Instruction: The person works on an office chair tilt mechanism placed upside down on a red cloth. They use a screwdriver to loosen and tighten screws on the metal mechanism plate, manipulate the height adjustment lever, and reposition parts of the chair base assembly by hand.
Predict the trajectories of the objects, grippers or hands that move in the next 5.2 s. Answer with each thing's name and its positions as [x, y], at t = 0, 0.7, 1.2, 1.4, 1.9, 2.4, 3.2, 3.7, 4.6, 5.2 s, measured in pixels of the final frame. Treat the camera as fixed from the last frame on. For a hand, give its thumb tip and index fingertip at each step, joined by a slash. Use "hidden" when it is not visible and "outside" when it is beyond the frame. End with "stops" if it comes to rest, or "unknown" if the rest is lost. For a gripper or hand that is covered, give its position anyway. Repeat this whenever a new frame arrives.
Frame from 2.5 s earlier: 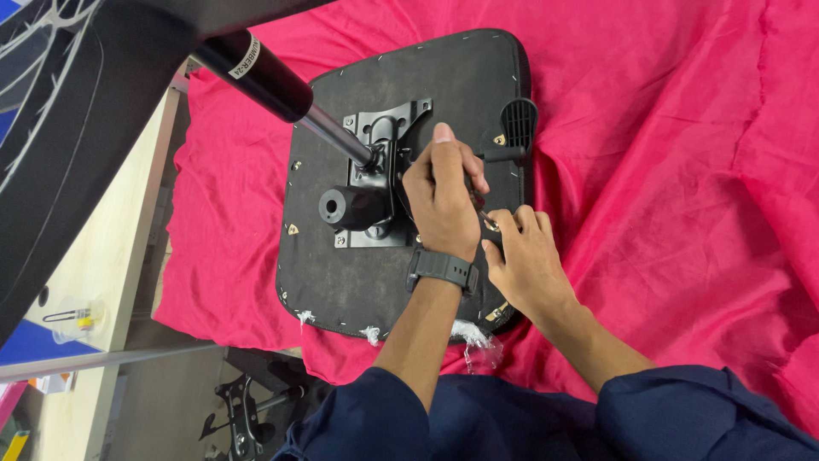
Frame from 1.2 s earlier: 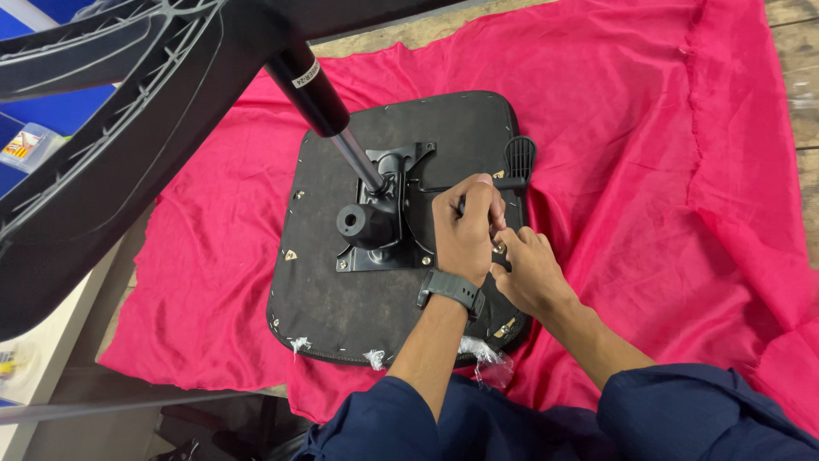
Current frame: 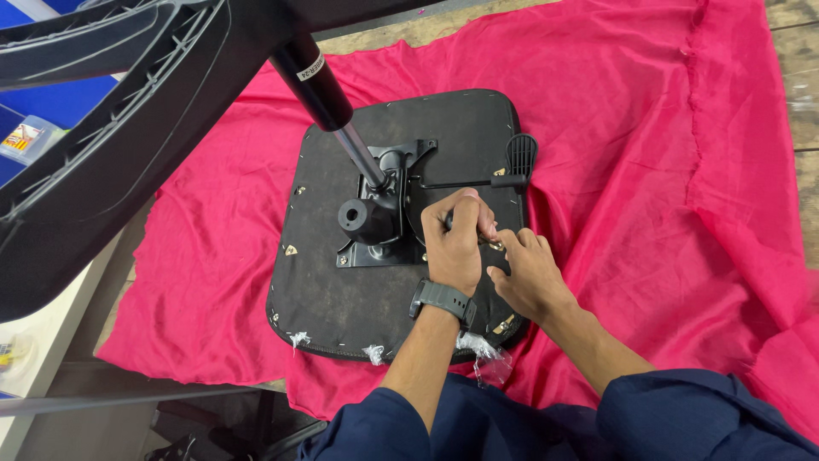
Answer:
screwdriver with black and dark red handle: [463, 227] [470, 221] [503, 233] [502, 233] [490, 222] [461, 228] [467, 212] [469, 201] [476, 201] [470, 216]
left hand: [476, 203]/[484, 232] [490, 203]/[493, 231] [530, 212]/[523, 239] [533, 209]/[523, 239] [525, 193]/[518, 238] [481, 192]/[488, 239] [476, 170]/[482, 202] [483, 156]/[486, 196] [492, 157]/[503, 190] [479, 167]/[486, 214]

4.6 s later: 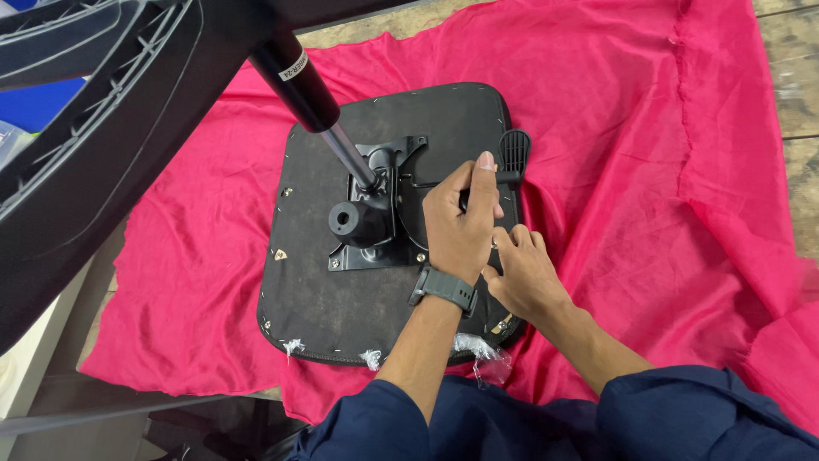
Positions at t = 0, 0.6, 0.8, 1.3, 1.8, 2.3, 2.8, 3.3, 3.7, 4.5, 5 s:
screwdriver with black and dark red handle: [471, 205] [465, 221] [463, 227] [459, 230] [459, 233] [459, 234] [458, 237] [461, 235] [458, 236] [457, 239] [467, 228]
left hand: [487, 159]/[499, 193] [473, 170]/[482, 219] [462, 170]/[470, 219] [449, 174]/[461, 222] [445, 176]/[458, 224] [445, 180]/[458, 227] [448, 185]/[463, 232] [455, 182]/[468, 230] [452, 182]/[469, 229] [446, 186]/[463, 231] [459, 169]/[468, 218]

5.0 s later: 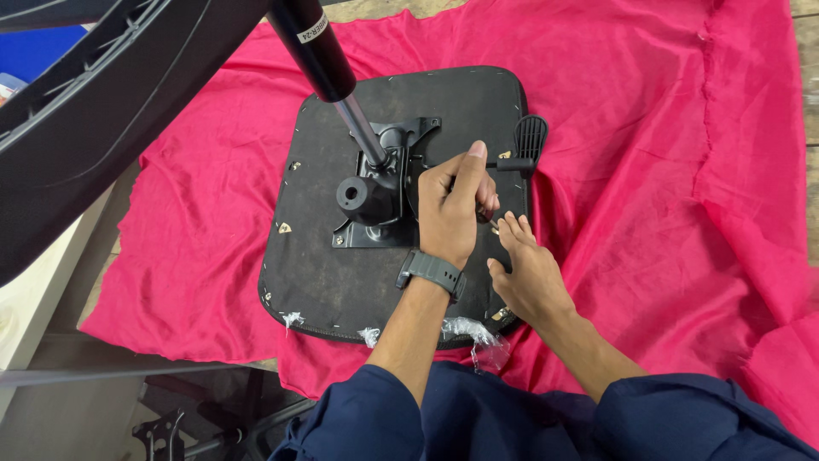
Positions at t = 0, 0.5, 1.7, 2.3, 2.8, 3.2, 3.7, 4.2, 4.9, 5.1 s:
screwdriver with black and dark red handle: [479, 207] [484, 193] [481, 192] [485, 198] [487, 193] [475, 201] [479, 179] [478, 187] [482, 206] [486, 197]
left hand: [475, 147]/[480, 197] [483, 119]/[495, 168] [493, 133]/[498, 179] [502, 136]/[469, 160] [488, 124]/[496, 158] [454, 134]/[470, 179] [500, 137]/[504, 162] [498, 150]/[500, 187] [484, 158]/[489, 197] [494, 149]/[500, 180]

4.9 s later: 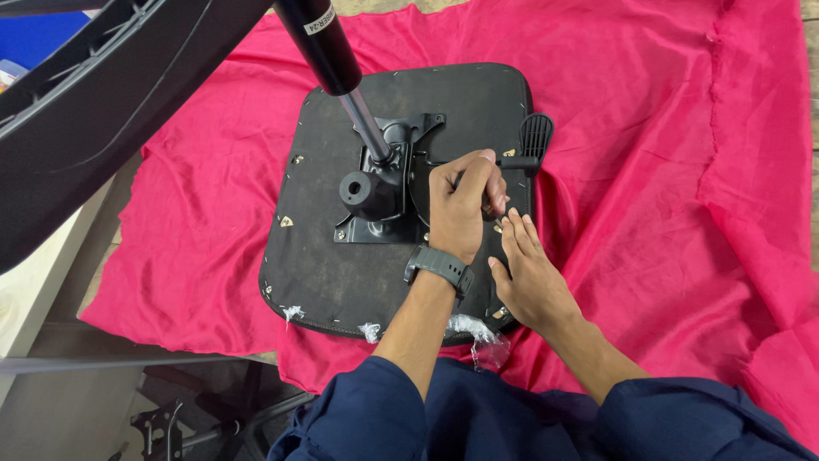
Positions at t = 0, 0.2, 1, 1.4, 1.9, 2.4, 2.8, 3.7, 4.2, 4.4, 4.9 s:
screwdriver with black and dark red handle: [485, 206] [489, 197] [490, 199] [489, 191] [482, 210] [476, 218] [475, 224] [480, 221] [479, 228] [476, 229] [487, 225]
left hand: [488, 157]/[492, 197] [499, 149]/[504, 180] [486, 143]/[494, 182] [514, 156]/[513, 197] [480, 164]/[485, 204] [482, 183]/[483, 223] [478, 186]/[481, 225] [485, 185]/[483, 225] [482, 190]/[482, 231] [479, 195]/[480, 234] [489, 175]/[492, 220]
right hand: [492, 263]/[508, 221] [493, 262]/[508, 221] [493, 263]/[509, 222] [493, 264]/[508, 222] [493, 265]/[507, 224] [492, 267]/[507, 227] [493, 270]/[509, 225] [492, 270]/[509, 220] [492, 275]/[505, 225] [493, 277]/[511, 229] [490, 276]/[508, 241]

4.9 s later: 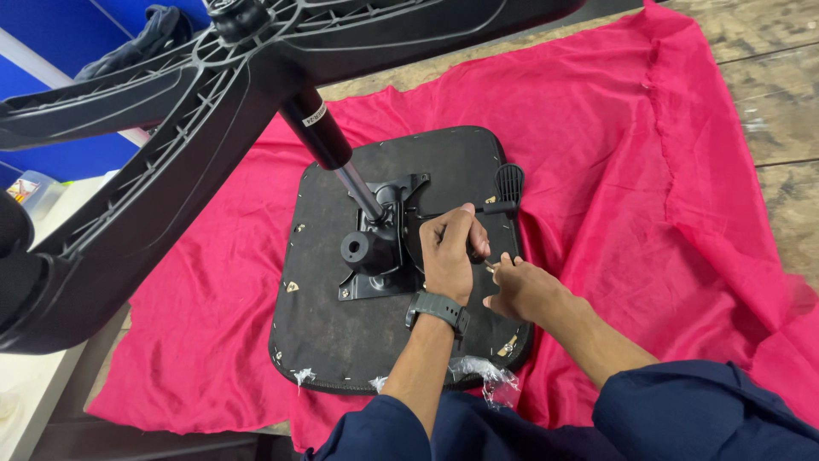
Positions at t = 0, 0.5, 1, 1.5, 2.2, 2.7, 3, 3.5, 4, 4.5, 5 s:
screwdriver with black and dark red handle: [472, 250] [473, 231] [481, 220] [467, 227] [471, 229] [472, 233] [477, 235] [483, 225] [476, 227] stops
left hand: [468, 207]/[476, 245] [465, 173]/[465, 194] [458, 159]/[483, 202] [431, 168]/[447, 210] [447, 171]/[454, 216] [453, 176]/[456, 222] [467, 178]/[467, 228] [483, 171]/[487, 198] [460, 175]/[465, 198] [455, 172]/[472, 185] [460, 174]/[475, 200]

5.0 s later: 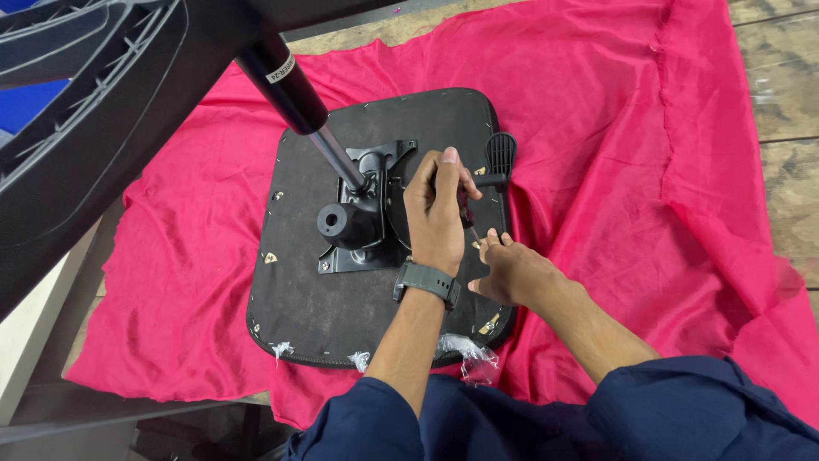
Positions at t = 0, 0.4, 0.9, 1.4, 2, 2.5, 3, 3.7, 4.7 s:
left hand: [449, 152]/[465, 181] [470, 155]/[481, 197] [477, 163]/[485, 206] [471, 161]/[481, 204] [452, 161]/[464, 205] [448, 162]/[460, 206] [443, 159]/[454, 201] [437, 155]/[445, 198] [456, 140]/[457, 172]

